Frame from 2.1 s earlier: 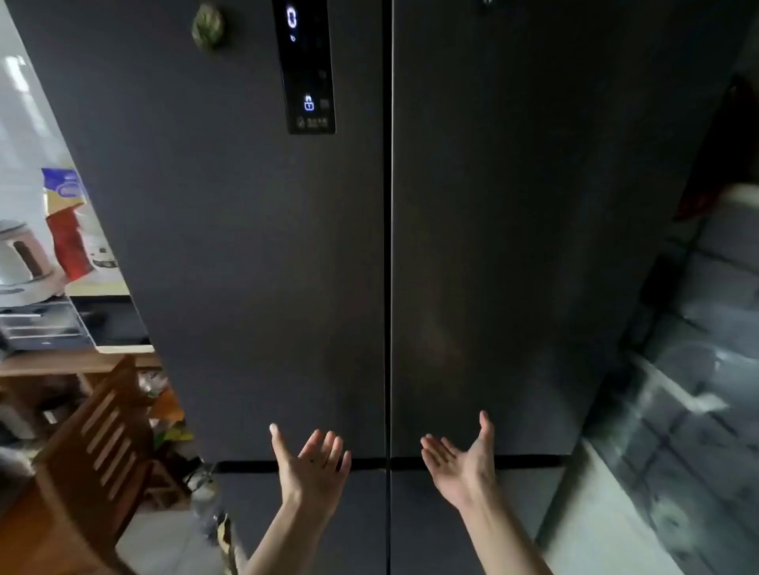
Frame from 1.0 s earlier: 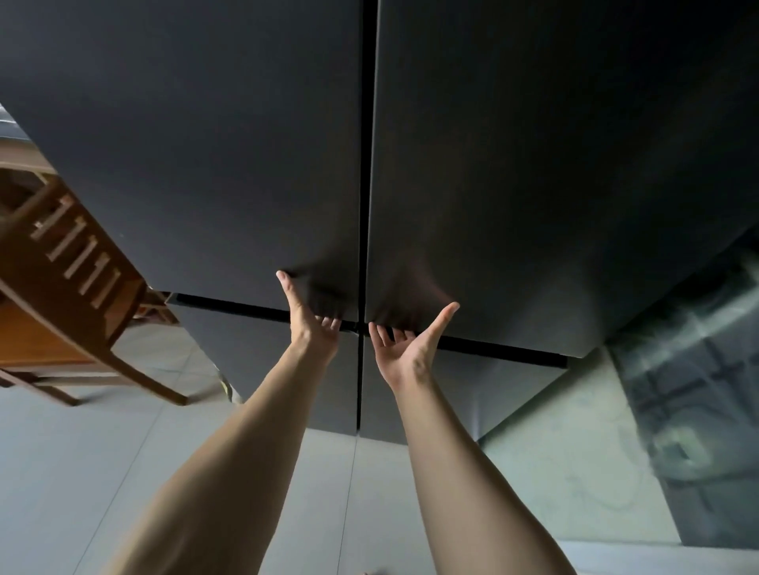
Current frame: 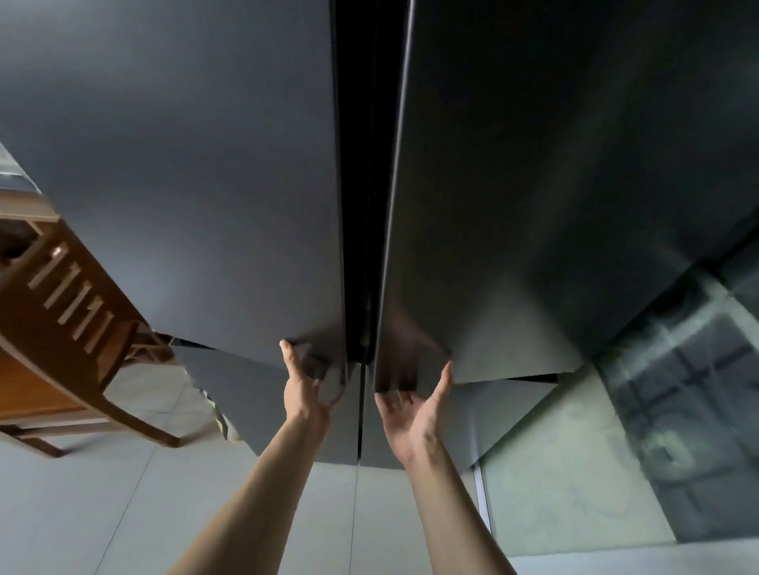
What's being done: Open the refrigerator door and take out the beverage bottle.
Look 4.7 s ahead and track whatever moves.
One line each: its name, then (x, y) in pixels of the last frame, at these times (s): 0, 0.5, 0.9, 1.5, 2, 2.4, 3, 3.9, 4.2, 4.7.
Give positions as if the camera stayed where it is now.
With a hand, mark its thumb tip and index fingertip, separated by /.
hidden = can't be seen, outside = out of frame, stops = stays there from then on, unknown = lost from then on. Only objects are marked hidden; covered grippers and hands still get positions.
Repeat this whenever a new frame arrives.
dark grey refrigerator door with display panel: (196, 172) (39, 2) outside outside outside outside hidden hidden hidden hidden
left hand: (292, 342)/(318, 352) (340, 276)/(361, 230) (370, 194)/(370, 121) (265, 289)/(287, 210) outside unknown
right hand: (441, 361)/(394, 367) (393, 324)/(401, 269) (477, 350)/(539, 292) (446, 315)/(492, 260) (409, 319)/(429, 241) (20, 170)/(101, 106) outside outside unknown

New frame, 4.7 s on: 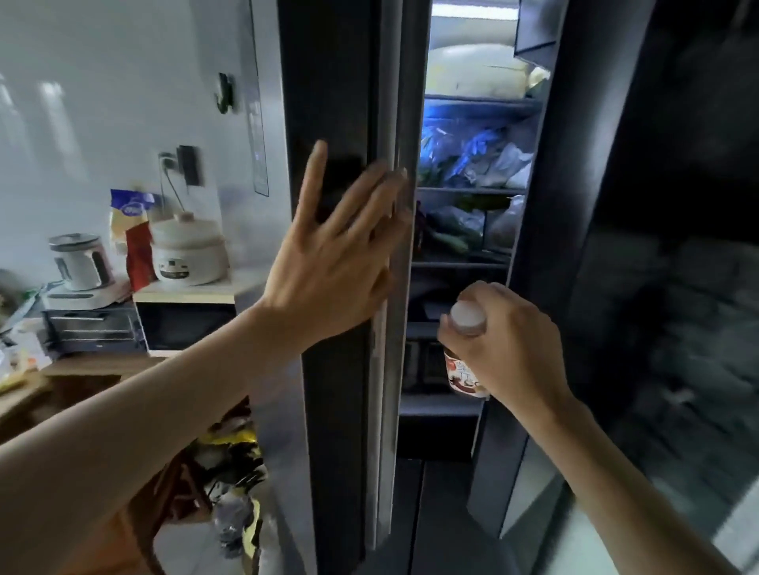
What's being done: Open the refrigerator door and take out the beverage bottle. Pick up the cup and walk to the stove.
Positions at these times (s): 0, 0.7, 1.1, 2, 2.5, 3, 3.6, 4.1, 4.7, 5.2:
dark grey refrigerator door with display panel: (320, 279) (347, 235) (360, 234) (358, 225) (358, 225) (358, 225) (358, 225) (358, 225) (358, 225) hidden
dark grey refrigerator door with butterfly magnet: (629, 279) (629, 279) (629, 279) (575, 207) (566, 227) (562, 228) (573, 226) (573, 226) hidden hidden
small clear beverage bottle with printed label: (467, 358) (561, 349) (560, 341) (480, 344) (491, 338) (484, 342) (467, 354) (246, 431) outside outside
white bottle cap: (467, 315) (573, 311) (574, 305) (480, 302) (492, 303) (483, 309) (465, 314) (242, 376) outside outside
left hand: (386, 253)/(396, 204) (457, 249)/(478, 214) (463, 244)/(472, 215) (492, 233)/(526, 201) (511, 225)/(538, 193) (487, 231)/(502, 192) (413, 281)/(431, 240) (280, 421)/(274, 386) outside outside
right hand: (444, 317)/(461, 314) (545, 310)/(568, 313) (546, 306)/(566, 310) (458, 309)/(484, 298) (473, 301)/(493, 306) (468, 307)/(485, 311) (444, 314)/(465, 317) (200, 389)/(227, 380) outside outside

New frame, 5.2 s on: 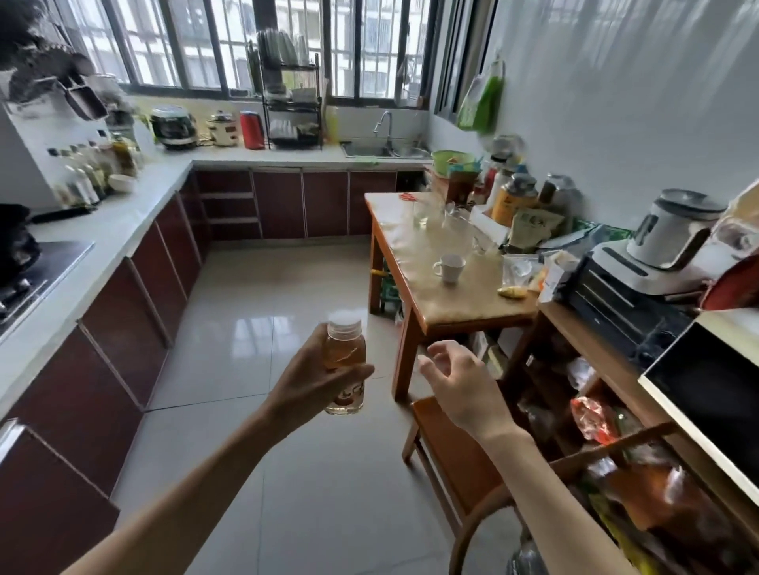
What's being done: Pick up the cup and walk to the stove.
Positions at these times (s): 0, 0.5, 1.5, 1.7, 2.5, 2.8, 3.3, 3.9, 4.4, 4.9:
small clear beverage bottle with printed label: (345, 370) (355, 300) (406, 262) (407, 262) (345, 248) (268, 266) (128, 350) outside outside outside
white bottle cap: (344, 324) (356, 278) (407, 258) (408, 258) (343, 242) (264, 259) (115, 343) outside outside outside
white cup with handle: (451, 269) (451, 269) (451, 269) (451, 270) (366, 257) (292, 262) (144, 308) outside outside outside
left hand: (370, 369)/(354, 344) (375, 301)/(358, 285) (414, 267)/(407, 258) (414, 265)/(407, 258) (356, 250)/(341, 244) (283, 264)/(262, 262) (150, 336)/(116, 348) outside outside outside
right hand: (420, 353)/(427, 350) (397, 303)/(413, 288) (424, 265)/(438, 271) (426, 262)/(428, 271) (372, 257)/(373, 267) (302, 259)/(307, 270) (167, 310)/(177, 319) outside outside outside

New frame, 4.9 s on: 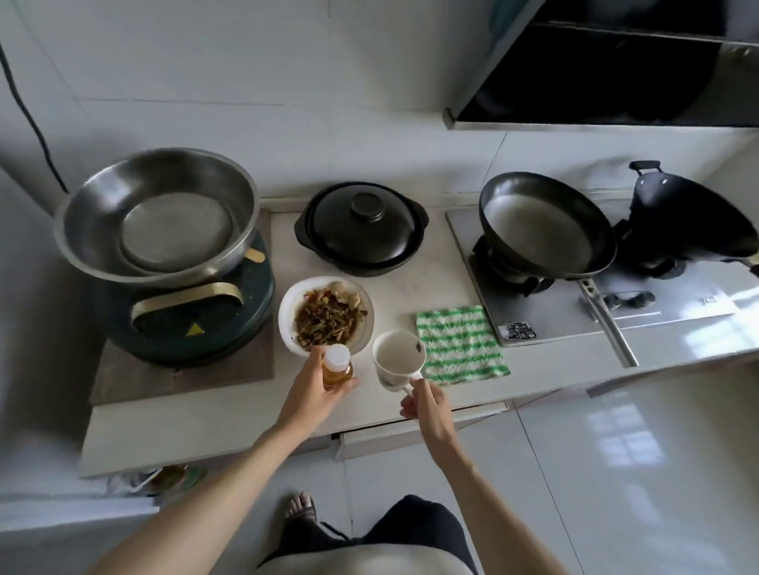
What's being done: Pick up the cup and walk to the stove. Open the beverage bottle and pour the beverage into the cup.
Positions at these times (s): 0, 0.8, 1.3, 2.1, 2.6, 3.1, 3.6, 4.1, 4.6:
small clear beverage bottle with printed label: (337, 371) (339, 376) (334, 378) (329, 390) (325, 389) (345, 376) (356, 358) stops
white bottle cap: (337, 357) (340, 368) (333, 364) hidden hidden (428, 356) (452, 383) (448, 384) (445, 386)
left hand: (359, 383)/(340, 353) (359, 387)/(340, 364) (356, 383)/(342, 355) (346, 392)/(339, 366) (349, 393)/(338, 365) (349, 390)/(350, 352) (364, 372)/(363, 342) (361, 372)/(364, 339) (356, 372)/(362, 340)
right hand: (414, 381)/(409, 402) (396, 385)/(417, 376) (324, 368)/(335, 342) (321, 363)/(330, 350) (317, 370)/(327, 350) (420, 353)/(430, 350) (440, 380)/(454, 372) (438, 381)/(450, 370) (435, 385)/(448, 373)

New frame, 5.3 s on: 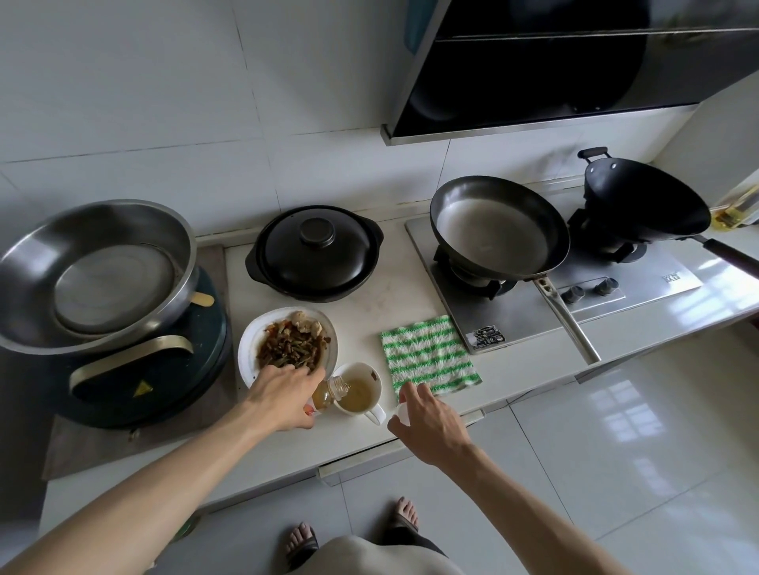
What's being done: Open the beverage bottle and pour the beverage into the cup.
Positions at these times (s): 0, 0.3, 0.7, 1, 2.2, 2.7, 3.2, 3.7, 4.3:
small clear beverage bottle with printed label: (312, 394) (311, 393) (309, 392) (308, 392) (312, 390) (314, 388) (315, 386) (321, 392) (308, 414)
white bottle cap: (402, 414) (401, 415) (398, 414) (398, 413) (397, 415) (397, 416) (398, 414) (396, 422) (368, 399)
left hand: (313, 409)/(316, 374) (311, 410)/(317, 374) (308, 410)/(314, 374) (308, 412)/(313, 373) (311, 410)/(317, 370) (312, 408)/(318, 368) (314, 405)/(320, 366) (322, 409)/(323, 374) (325, 435)/(317, 395)
right hand: (391, 415)/(404, 398) (388, 418)/(403, 401) (387, 416)/(402, 399) (385, 415)/(400, 397) (383, 418)/(398, 398) (385, 423)/(399, 399) (386, 422)/(401, 396) (385, 429)/(399, 406) (365, 414)/(364, 387)

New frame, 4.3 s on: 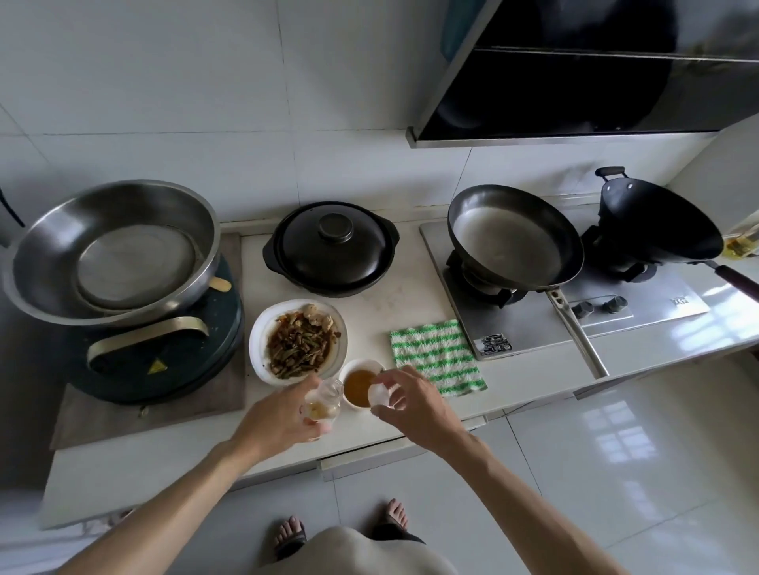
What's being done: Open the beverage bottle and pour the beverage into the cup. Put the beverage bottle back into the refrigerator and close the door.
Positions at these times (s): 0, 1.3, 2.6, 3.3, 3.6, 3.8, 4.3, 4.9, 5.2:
small clear beverage bottle with printed label: (318, 405) (280, 406) hidden hidden hidden hidden hidden hidden hidden
left hand: (333, 427)/(327, 387) (298, 418)/(289, 376) unknown
right hand: (374, 409)/(374, 383) (290, 351)/(303, 350) unknown

